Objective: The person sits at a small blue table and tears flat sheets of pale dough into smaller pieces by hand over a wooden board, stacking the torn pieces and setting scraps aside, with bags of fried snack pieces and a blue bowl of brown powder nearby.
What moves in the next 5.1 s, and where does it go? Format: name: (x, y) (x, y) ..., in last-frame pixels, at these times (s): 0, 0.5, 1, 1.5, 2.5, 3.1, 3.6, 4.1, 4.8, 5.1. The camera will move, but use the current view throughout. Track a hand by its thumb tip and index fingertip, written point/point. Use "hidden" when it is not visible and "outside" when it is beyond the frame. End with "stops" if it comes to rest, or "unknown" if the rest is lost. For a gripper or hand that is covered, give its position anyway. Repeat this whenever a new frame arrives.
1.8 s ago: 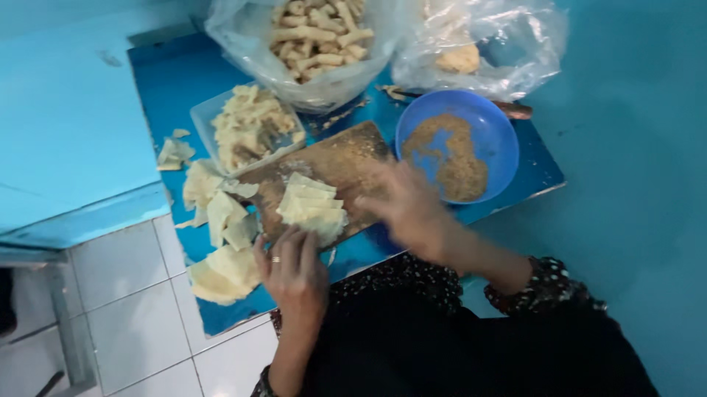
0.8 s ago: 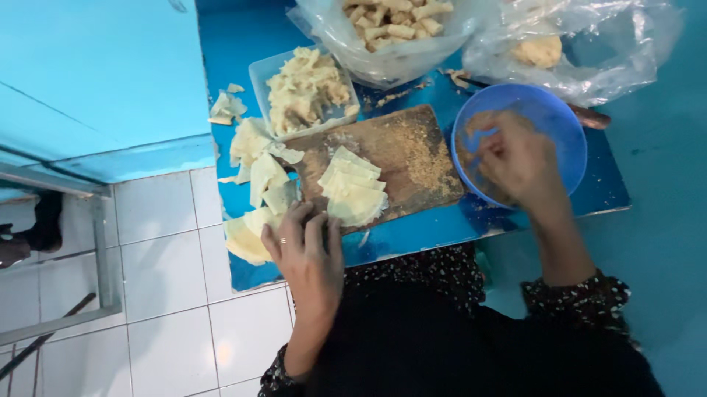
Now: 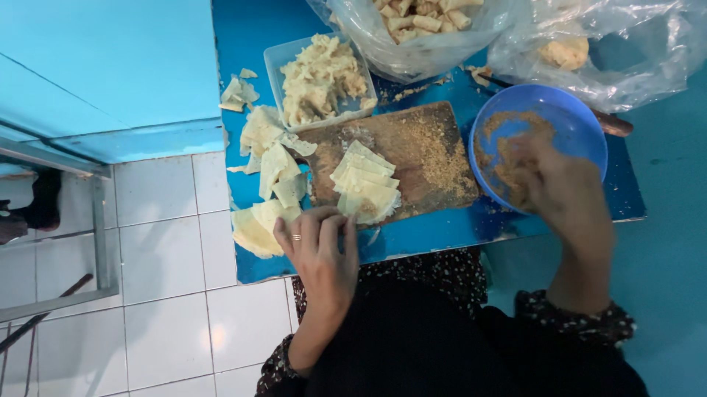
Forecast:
small pale dough sheet: (368, 203) (368, 203) (372, 201) (369, 193) (365, 193) (363, 185) (353, 170) hidden hidden hidden
left hand: (350, 218)/(343, 221) (353, 223)/(352, 219) (359, 215)/(352, 210) (366, 208)/(357, 205) (362, 209)/(360, 201) (360, 197)/(354, 193) (356, 201)/(348, 182) (360, 208)/(348, 195) (351, 212)/(343, 193) (349, 215)/(339, 216)
right hand: (515, 169)/(516, 141) (493, 162)/(506, 143) (402, 197)/(408, 181) (388, 205)/(394, 190) (378, 200)/(376, 192) (372, 194)/(373, 184) (359, 181)/(362, 167) (353, 171)/(359, 155) (437, 182)/(415, 147) (444, 186)/(428, 160)

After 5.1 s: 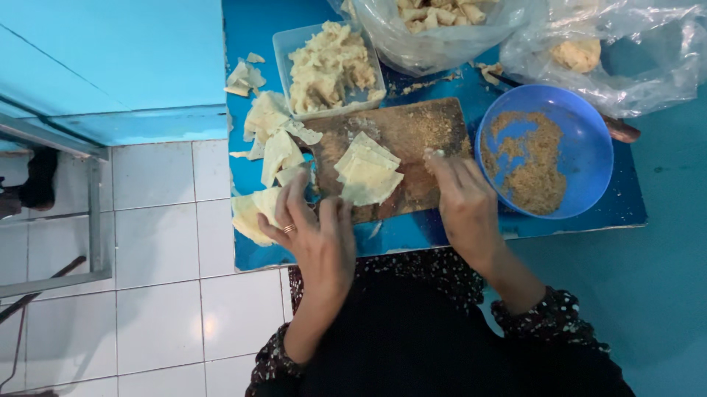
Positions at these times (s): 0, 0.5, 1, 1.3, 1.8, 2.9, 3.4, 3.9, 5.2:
small pale dough sheet: (371, 184) (371, 184) (369, 181) (366, 176) (364, 180) (360, 163) (358, 155) (350, 150) hidden
left hand: (349, 204)/(338, 205) (347, 204)/(341, 203) (360, 194)/(353, 184) (360, 191)/(351, 183) (356, 193)/(352, 188) (355, 188)/(358, 173) (351, 174)/(350, 166) (339, 181)/(340, 156) (348, 178)/(336, 179)
right hand: (446, 181)/(431, 153) (368, 199)/(355, 178) (387, 185)/(398, 176) (383, 188)/(385, 176) (379, 191)/(378, 177) (376, 181)/(373, 166) (372, 176)/(370, 164) (363, 159)/(362, 150) (431, 177)/(420, 155)

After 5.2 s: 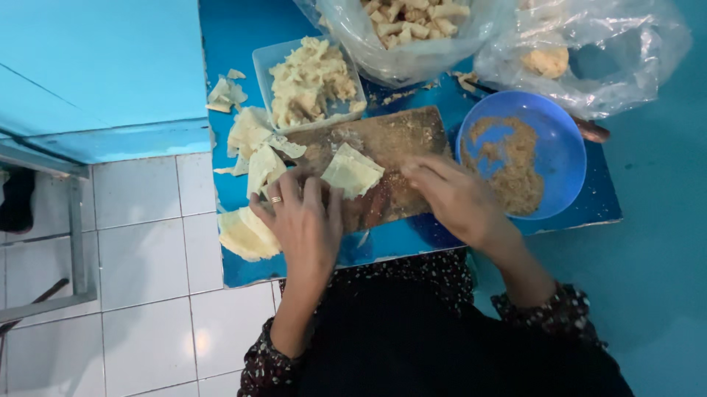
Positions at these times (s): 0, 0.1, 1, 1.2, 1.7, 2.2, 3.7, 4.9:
small pale dough sheet: (352, 174) (352, 174) (352, 174) (352, 174) (353, 170) (351, 172) (350, 166) (354, 160)
left hand: (336, 189)/(324, 190) (337, 190)/(324, 189) (335, 189)/(326, 190) (333, 189)/(322, 189) (347, 187)/(339, 180) (334, 193)/(336, 164) (337, 190)/(337, 180) (351, 179)/(344, 174)
right hand: (416, 184)/(404, 164) (445, 182)/(425, 159) (411, 167)/(411, 139) (357, 182)/(348, 157) (380, 180)/(372, 172) (371, 176)/(372, 169) (369, 197)/(360, 174) (375, 178)/(364, 166)

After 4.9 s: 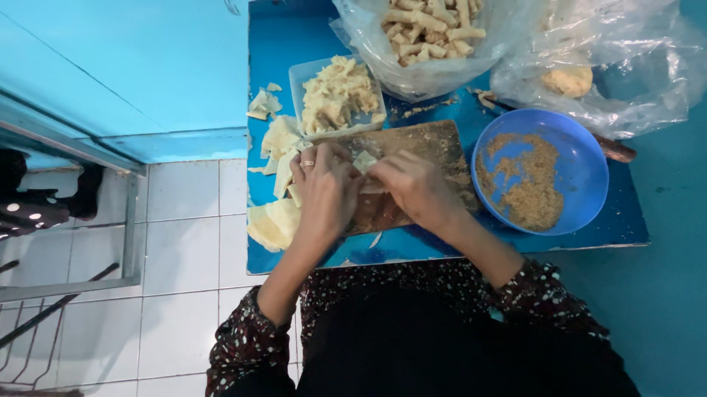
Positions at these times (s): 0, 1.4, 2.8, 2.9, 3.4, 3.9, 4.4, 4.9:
small pale dough sheet: (371, 186) (371, 186) (384, 169) (372, 187) (342, 209) stops
left hand: (360, 181)/(354, 176) (346, 176)/(346, 166) (373, 172)/(369, 165) (361, 189)/(356, 180) (326, 215)/(323, 210) (322, 225)/(320, 226) (321, 224)/(318, 218) (324, 223)/(321, 215)
right hand: (381, 181)/(372, 169) (363, 169)/(366, 160) (418, 192)/(417, 165) (436, 186)/(430, 159) (429, 198)/(415, 171) (348, 216)/(336, 192) (450, 205)/(420, 163) (422, 197)/(418, 169)

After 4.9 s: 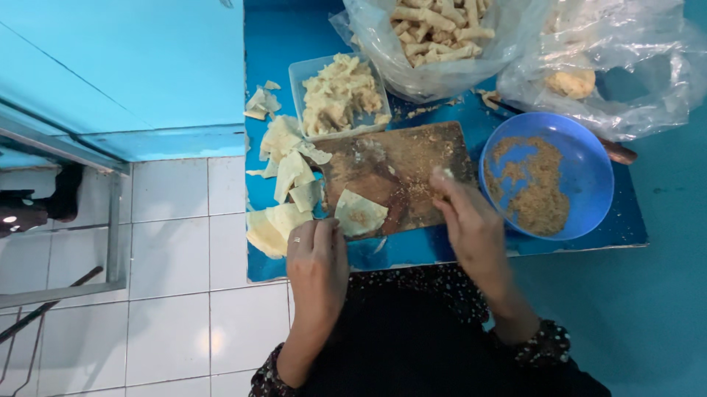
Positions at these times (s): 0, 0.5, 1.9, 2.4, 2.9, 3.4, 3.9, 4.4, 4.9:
small pale dough sheet: (359, 214) (359, 214) (352, 209) (350, 208) (352, 213) (341, 202) (341, 199) (376, 188) (400, 214)
left hand: (339, 230)/(336, 223) (334, 233)/(331, 226) (350, 233)/(338, 226) (339, 228)/(338, 218) (342, 223)/(338, 214) (323, 199)/(315, 168) (256, 238)/(244, 220) outside/(497, 391) outside
right hand: (438, 202)/(436, 174) (365, 222)/(361, 211) (364, 226)/(368, 218) (362, 225)/(359, 213) (360, 217)/(362, 206) (345, 187)/(352, 167) (352, 211)/(335, 203) (391, 197)/(389, 177) (418, 224)/(409, 211)

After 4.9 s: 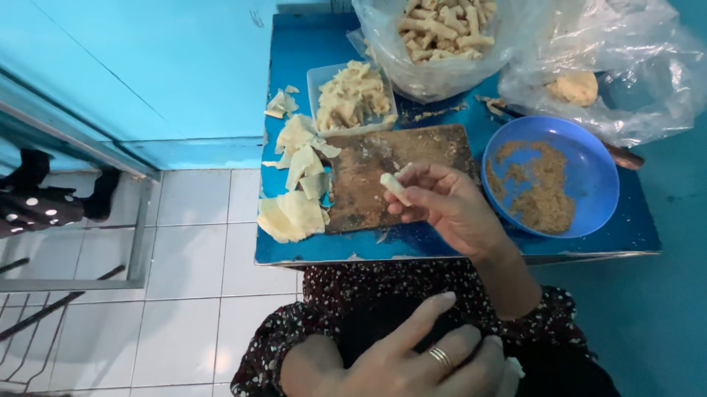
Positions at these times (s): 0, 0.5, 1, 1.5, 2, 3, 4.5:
thin stack of pale dough sheets: (300, 212) (300, 212) (322, 189) (441, 144) (418, 153) (369, 185) (368, 193)
small pale dough sheet: hidden hidden hidden hidden hidden (413, 169) (373, 172)
left hand: (474, 361)/(501, 351) (285, 225)/(273, 202) (278, 226)/(264, 204) (277, 218)/(264, 198) (363, 216)/(367, 201) (346, 190)/(355, 185) (349, 210)/(370, 190)
right hand: (411, 193)/(403, 183) (458, 37)/(500, 7) (326, 178)/(323, 170) (434, 158)/(436, 144) (417, 168)/(424, 152) (434, 161)/(428, 151) (382, 199)/(381, 185)

